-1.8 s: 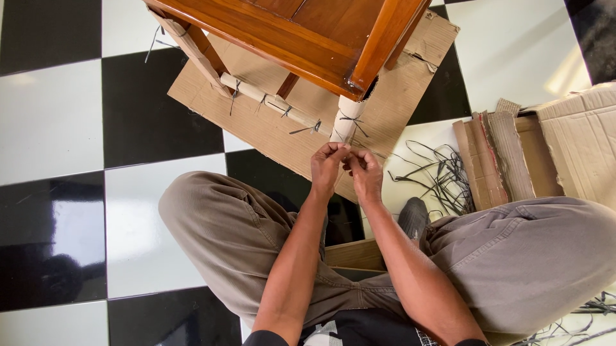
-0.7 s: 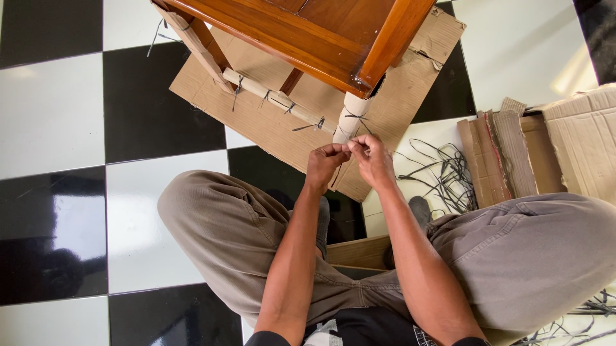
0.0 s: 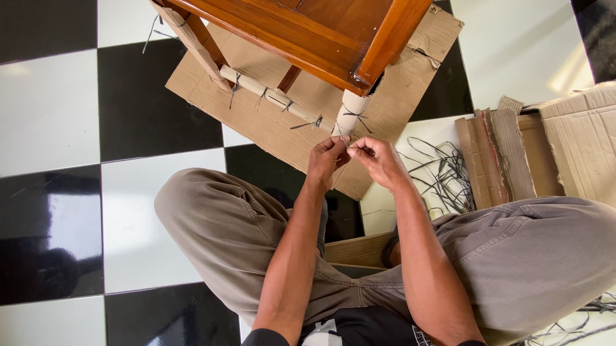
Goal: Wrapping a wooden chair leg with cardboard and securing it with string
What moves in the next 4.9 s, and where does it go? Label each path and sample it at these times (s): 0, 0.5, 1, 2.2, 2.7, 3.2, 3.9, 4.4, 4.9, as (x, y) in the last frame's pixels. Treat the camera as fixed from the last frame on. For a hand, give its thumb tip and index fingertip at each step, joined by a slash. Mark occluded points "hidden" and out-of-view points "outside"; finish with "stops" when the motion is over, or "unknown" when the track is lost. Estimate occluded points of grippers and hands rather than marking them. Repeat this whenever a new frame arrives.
black plastic string: (346, 140) (344, 136) (339, 135) (349, 131) stops
right hand: (351, 151)/(349, 152) (348, 151)/(346, 147) (341, 152)/(333, 140) (358, 147)/(356, 131) (356, 144)/(354, 140) (354, 139)/(348, 138) (354, 136)/(352, 143) stops

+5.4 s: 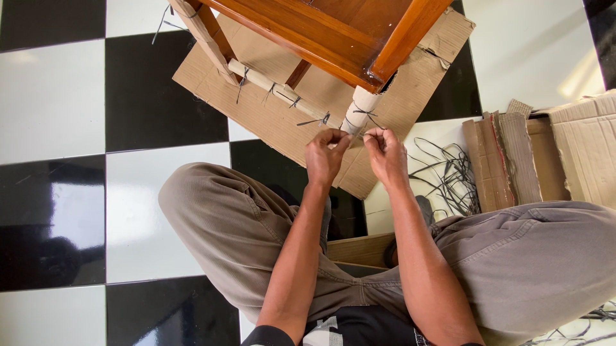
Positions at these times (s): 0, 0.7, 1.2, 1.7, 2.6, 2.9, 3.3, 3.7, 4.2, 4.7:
left hand: (351, 140)/(347, 138) (334, 134)/(334, 134) (334, 134)/(334, 136) (351, 156)/(352, 152) (343, 144)/(347, 137) (341, 140)/(345, 132) (348, 151)/(355, 145) (351, 141)/(355, 140) (355, 127)/(356, 136) (358, 129)/(359, 134)
right hand: (366, 140)/(366, 137) (357, 135)/(362, 137) (371, 123)/(371, 123) (372, 125)/(374, 127) (371, 139)/(369, 138) (376, 133)/(373, 129) (366, 136)/(364, 130) (360, 137)/(354, 129) (361, 134)/(360, 133) (364, 134)/(361, 132)

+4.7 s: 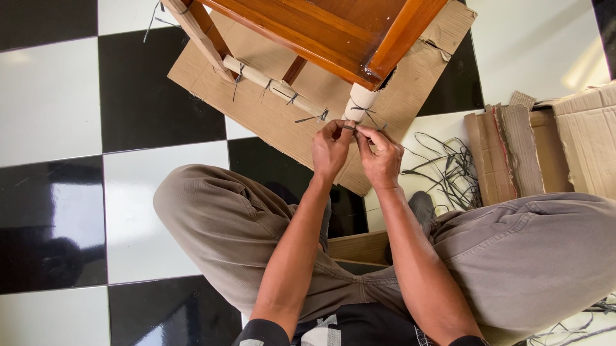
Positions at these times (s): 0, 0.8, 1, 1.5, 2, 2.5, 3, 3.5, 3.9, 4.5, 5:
left hand: (352, 125)/(353, 130) (351, 126)/(354, 129) (352, 127)/(354, 130) (351, 123)/(355, 130) (340, 126)/(350, 127) (341, 127)/(350, 127) (351, 126)/(353, 128) stops

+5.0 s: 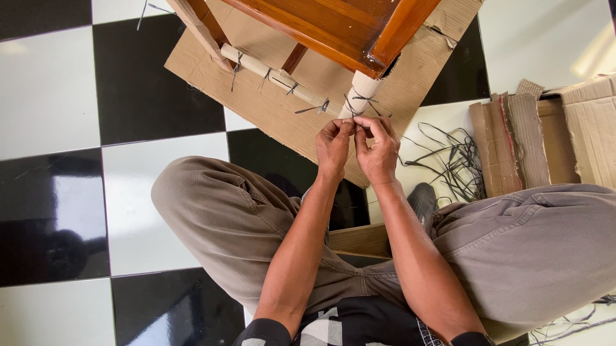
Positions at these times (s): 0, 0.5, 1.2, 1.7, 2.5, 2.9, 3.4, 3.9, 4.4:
left hand: (352, 122)/(354, 125) (345, 121)/(348, 124) (346, 126)/(350, 120) (350, 126)/(352, 121) (347, 121)/(348, 119) (342, 118)/(343, 116) (338, 114)/(342, 114) (361, 132)/(360, 131) (355, 145)/(354, 146)
right hand: (360, 127)/(355, 121) (355, 127)/(351, 120) (358, 121)/(355, 122) (359, 119)/(356, 121) (358, 124)/(360, 123) (365, 126)/(368, 128) (369, 131)/(369, 134) (356, 146)/(354, 149) (359, 176)/(359, 176)

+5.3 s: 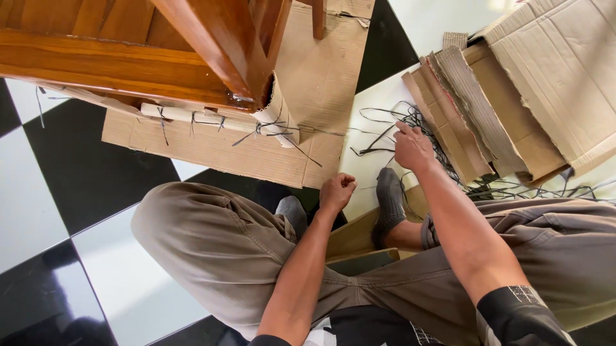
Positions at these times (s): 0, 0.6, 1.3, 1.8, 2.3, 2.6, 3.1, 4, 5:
black plastic string: hidden (388, 133) (389, 116) (340, 148) (322, 147) (286, 134) (284, 126) (289, 145) (292, 157)
left hand: (355, 185)/(353, 181) (352, 185)/(353, 181) (344, 171)/(346, 167) (338, 164)/(338, 162) (286, 161)/(285, 159) (249, 143)/(241, 136) (258, 132)/(262, 122) (278, 152)/(280, 154) (287, 156)/(287, 155)
right hand: (397, 146)/(396, 139) (392, 153)/(390, 136) (382, 116)/(389, 114) (348, 156)/(349, 150) (333, 160)/(335, 158) (305, 122)/(308, 118) (296, 117)/(300, 116) (299, 145)/(302, 144) (293, 166)/(292, 167)

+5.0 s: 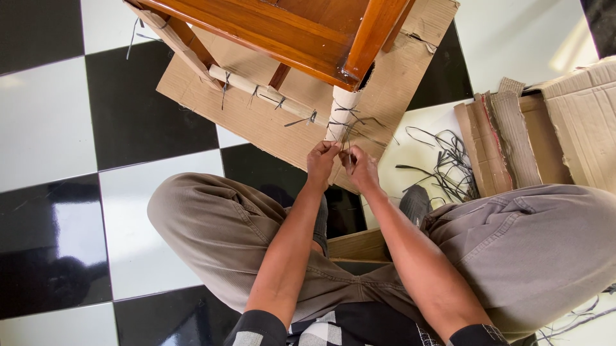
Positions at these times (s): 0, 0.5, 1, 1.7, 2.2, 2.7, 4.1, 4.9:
black plastic string: (344, 147) (343, 151) (341, 142) (341, 144) (339, 140) (337, 139) (338, 143) (343, 133)
left hand: (338, 145)/(338, 145) (343, 147)/(339, 146) (341, 147)/(341, 148) (338, 147)/(337, 146) (334, 143)/(335, 145) (325, 137)/(332, 140) (334, 148)/(331, 148) (326, 138)/(325, 139)
right hand: (344, 155)/(342, 156) (338, 162)/(337, 164) (342, 138)/(345, 139) (343, 147)/(343, 146) (346, 146)/(338, 140) (340, 143)/(340, 142) (345, 149)/(340, 141) (358, 132)/(362, 134)

